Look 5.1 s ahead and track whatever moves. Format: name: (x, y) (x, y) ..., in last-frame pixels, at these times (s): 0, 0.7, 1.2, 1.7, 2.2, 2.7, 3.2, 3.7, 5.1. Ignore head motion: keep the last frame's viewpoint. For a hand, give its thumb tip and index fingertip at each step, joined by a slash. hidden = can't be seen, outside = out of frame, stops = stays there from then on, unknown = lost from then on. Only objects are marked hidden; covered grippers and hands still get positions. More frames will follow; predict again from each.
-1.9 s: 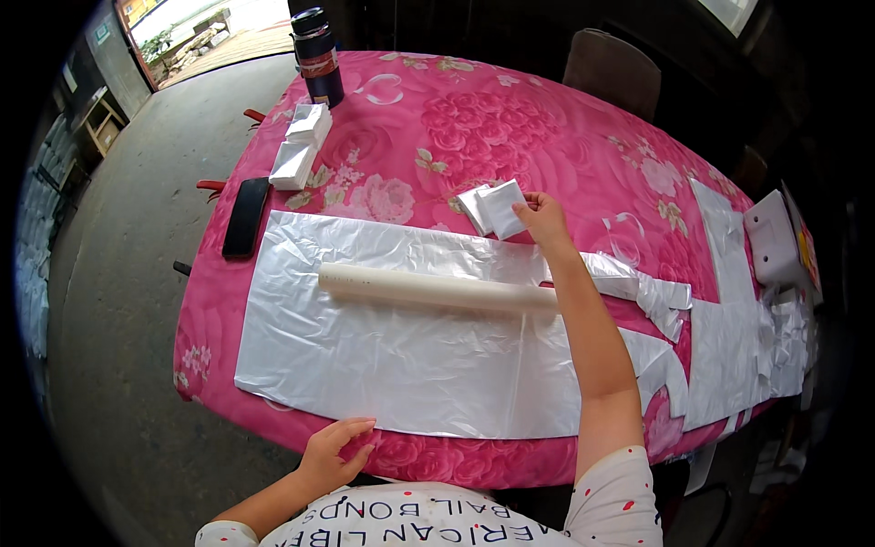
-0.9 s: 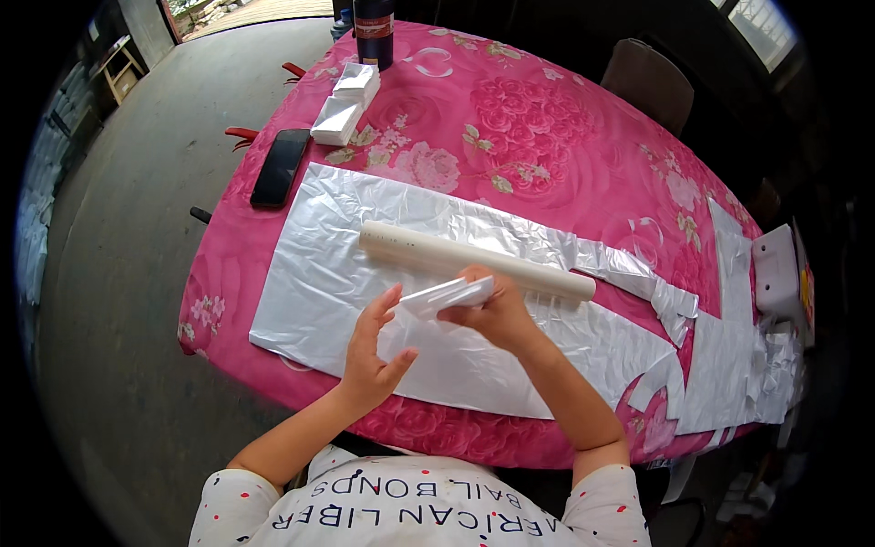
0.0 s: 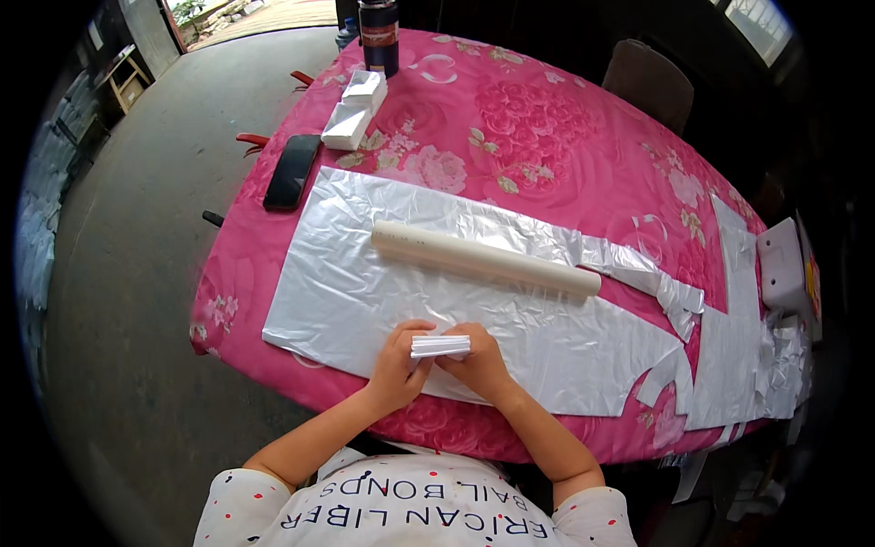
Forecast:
bunch of folded white plastic aprons: (440, 346) (336, 128) (357, 119) (355, 124) (354, 128) (354, 131) (349, 141) (337, 153) (326, 267)
left hand: (430, 355)/(432, 340) (323, 128)/(333, 126) (339, 125)/(331, 112) (340, 102)/(350, 117) (348, 145)/(337, 123) (344, 137)/(329, 115) (331, 144)/(323, 119) (329, 158)/(322, 121) (297, 249)/(307, 240)
right hand: (435, 357)/(441, 345) (371, 135)/(383, 130) (352, 116)/(378, 122) (361, 112)/(381, 116) (352, 154)/(372, 149) (354, 187)/(365, 176) (354, 121)/(350, 109) (370, 153)/(368, 148) (323, 172)/(340, 156)

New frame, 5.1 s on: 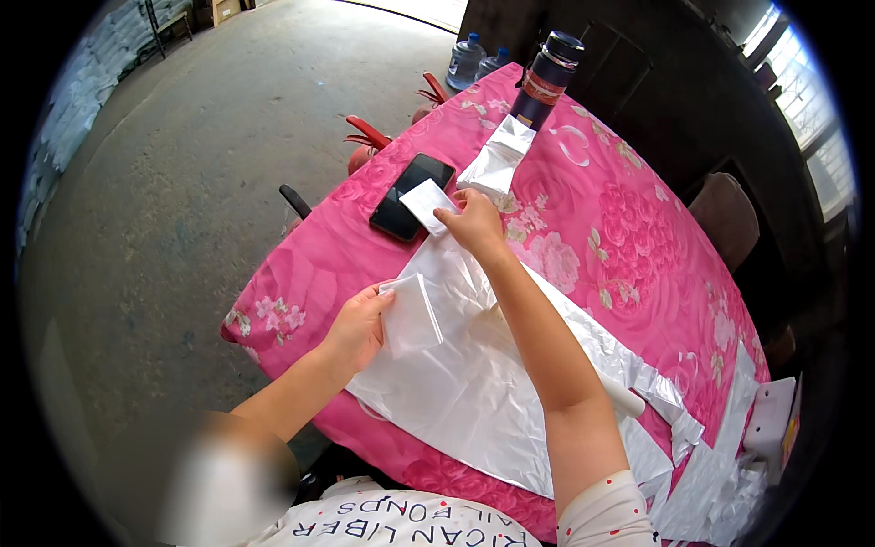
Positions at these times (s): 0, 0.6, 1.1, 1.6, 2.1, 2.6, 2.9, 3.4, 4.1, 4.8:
bunch of folded white plastic aprons: (412, 315) (428, 285) (429, 335) (480, 236) (486, 166) (487, 172) (480, 176) (482, 181) (491, 169) (491, 169)
left hand: (396, 292)/(405, 283) (392, 283)/(389, 267) (448, 351)/(424, 292) (466, 236)/(468, 221) (470, 160)/(465, 151) (482, 164)/(482, 166) (477, 170)/(473, 158) (505, 170)/(526, 140) (527, 133)/(533, 116) (434, 271)/(442, 223)
right hand: (437, 210)/(457, 198) (455, 277)/(465, 260) (421, 349)/(448, 299) (476, 258)/(476, 250) (506, 168)/(491, 167) (505, 162)/(499, 155) (498, 165)/(498, 162) (510, 162)/(486, 159) (513, 168)/(483, 164) (574, 357)/(586, 325)

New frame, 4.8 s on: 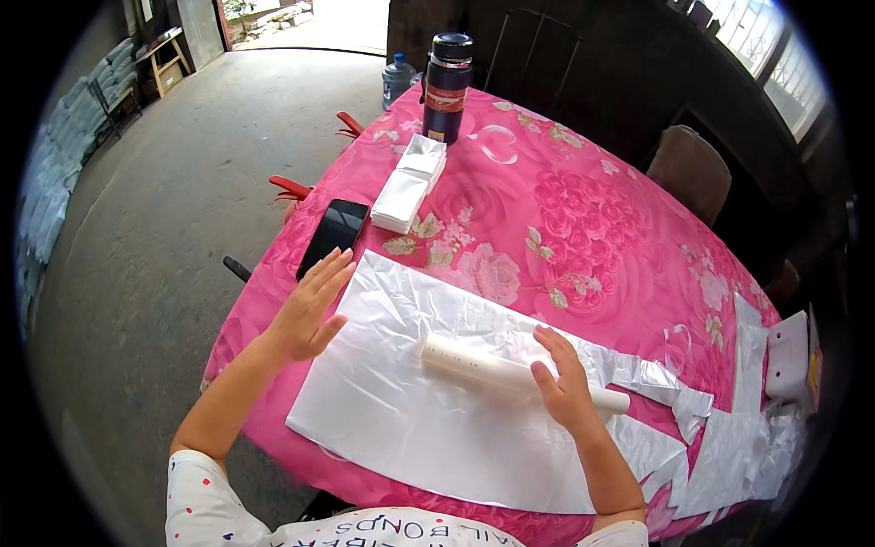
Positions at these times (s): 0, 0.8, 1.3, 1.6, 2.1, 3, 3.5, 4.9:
white plastic tube: (522, 380) (530, 427) (532, 427) (537, 438) (516, 455) (514, 457) (514, 457) (530, 463)
thin white plastic apron sheet: (483, 406) (483, 406) (483, 406) (483, 406) (483, 406) (512, 386) (516, 387) (534, 401)
left hand: (349, 316)/(353, 266) (414, 491)/(419, 459) (414, 494)/(421, 466) (426, 504)/(437, 477) (473, 492)/(489, 460) (453, 494)/(469, 463) (457, 495)/(471, 465) (530, 488)/(551, 445)
right hand: (529, 369)/(538, 332) (544, 473)/(568, 446) (530, 483)/(561, 458) (522, 491)/(553, 466) (489, 505)/(520, 475) (667, 350)/(660, 353) (716, 386)/(721, 391) (678, 468)/(693, 455)

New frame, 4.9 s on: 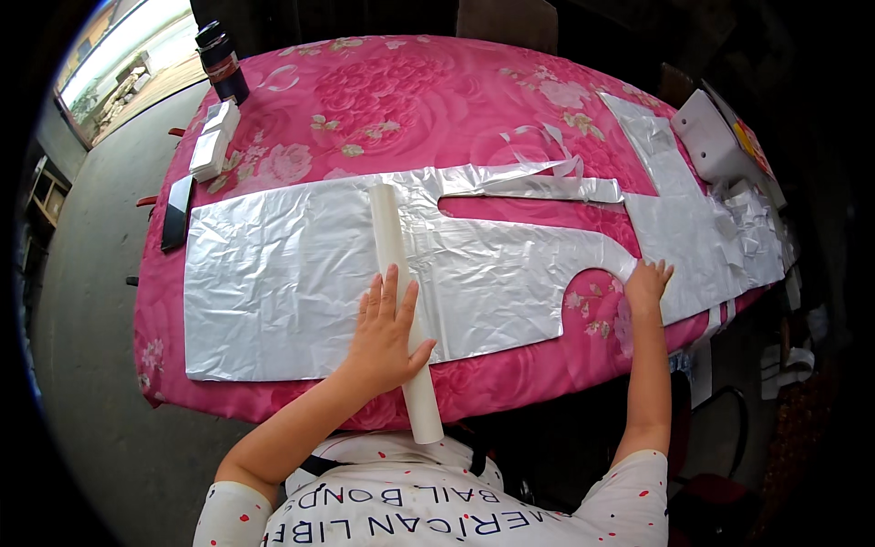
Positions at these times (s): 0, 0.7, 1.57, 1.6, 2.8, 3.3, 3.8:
white plastic tube: (402, 312) (414, 309) (415, 307) (415, 307) (442, 307) (433, 307) (433, 307)
thin white plastic apron sheet: (428, 273) (434, 274) (437, 273) (436, 273) (394, 261) stops
left hand: (425, 343)/(411, 282) (443, 340)/(433, 287) (460, 329)/(453, 294) (458, 325)/(453, 298) (419, 314)/(420, 272) (421, 319)/(415, 275) (424, 322)/(417, 277)
right hand: (628, 272)/(638, 252) (595, 262)/(598, 243) (480, 321)/(488, 304) (446, 343)/(451, 322) (446, 412)/(472, 399) (426, 199)/(419, 207) (620, 135)/(609, 119)

